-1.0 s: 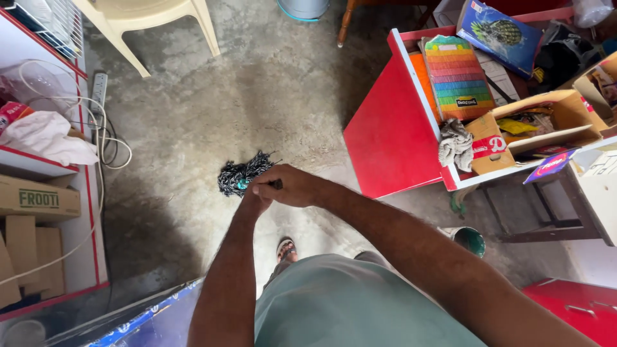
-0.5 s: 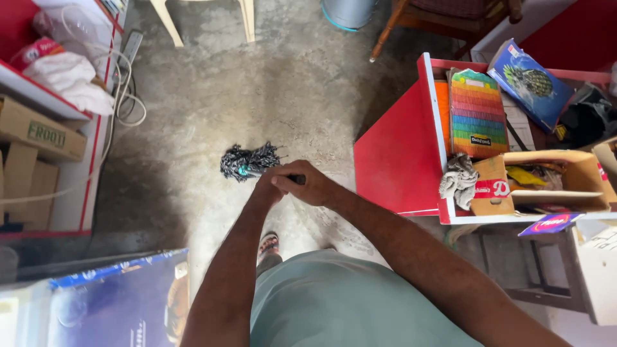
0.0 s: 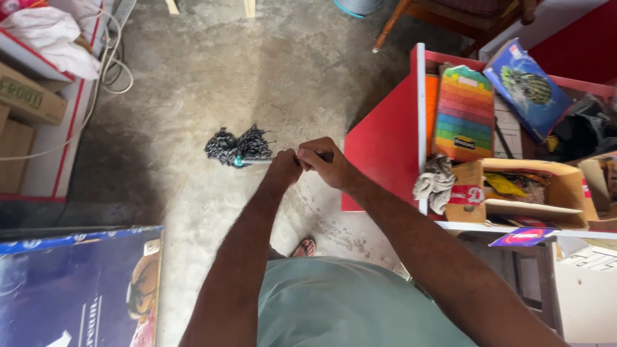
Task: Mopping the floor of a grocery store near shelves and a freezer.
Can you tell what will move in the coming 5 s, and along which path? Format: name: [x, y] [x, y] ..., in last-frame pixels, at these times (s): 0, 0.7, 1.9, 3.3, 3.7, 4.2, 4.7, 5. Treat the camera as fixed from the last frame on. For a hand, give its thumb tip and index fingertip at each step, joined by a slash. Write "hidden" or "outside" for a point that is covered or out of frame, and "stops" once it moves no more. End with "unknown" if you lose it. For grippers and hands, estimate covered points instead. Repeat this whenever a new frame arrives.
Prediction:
black-and-white string mop: [239, 154] [271, 121] [304, 109] [296, 118] [296, 115] [277, 97] [265, 76] [269, 69]
left hand: [302, 161]/[295, 161] [337, 130]/[335, 131] [359, 111]/[356, 117] [353, 111]/[347, 119] [356, 111]/[348, 119] [343, 103]/[338, 108] [343, 88]/[335, 97] [341, 86]/[336, 93]
right hand: [300, 153]/[308, 169] [354, 88]/[353, 107] [371, 72]/[365, 83] [363, 59]/[362, 87] [368, 55]/[365, 84] [352, 28]/[345, 56] [356, 11]/[344, 33] [358, 6]/[345, 26]

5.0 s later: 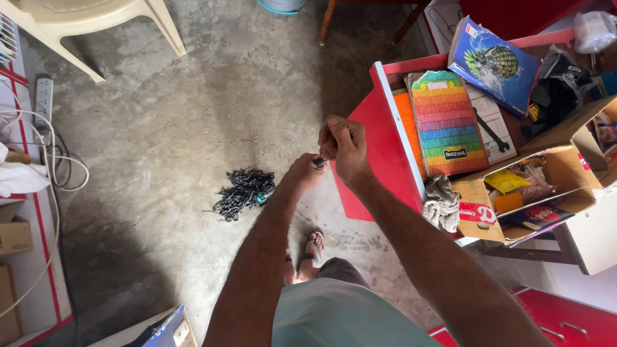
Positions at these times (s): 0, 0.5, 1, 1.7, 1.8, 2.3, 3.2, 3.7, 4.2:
black-and-white string mop: [253, 194] [257, 184] [230, 156] [231, 118] [232, 117] [263, 141] [311, 112] [315, 120] [318, 128]
left hand: [327, 164]/[323, 168] [335, 153]/[329, 160] [323, 143]/[317, 149] [304, 140]/[302, 142] [305, 141]/[303, 142] [315, 139]/[312, 140] [353, 150]/[355, 155] [361, 157]/[364, 159] [369, 160]/[377, 163]
right hand: [335, 122]/[327, 145] [352, 106]/[342, 127] [334, 86]/[320, 102] [321, 75]/[307, 78] [325, 76]/[311, 76] [345, 78]/[332, 75] [415, 81]/[407, 79] [432, 114]/[419, 122] [440, 141]/[431, 148]

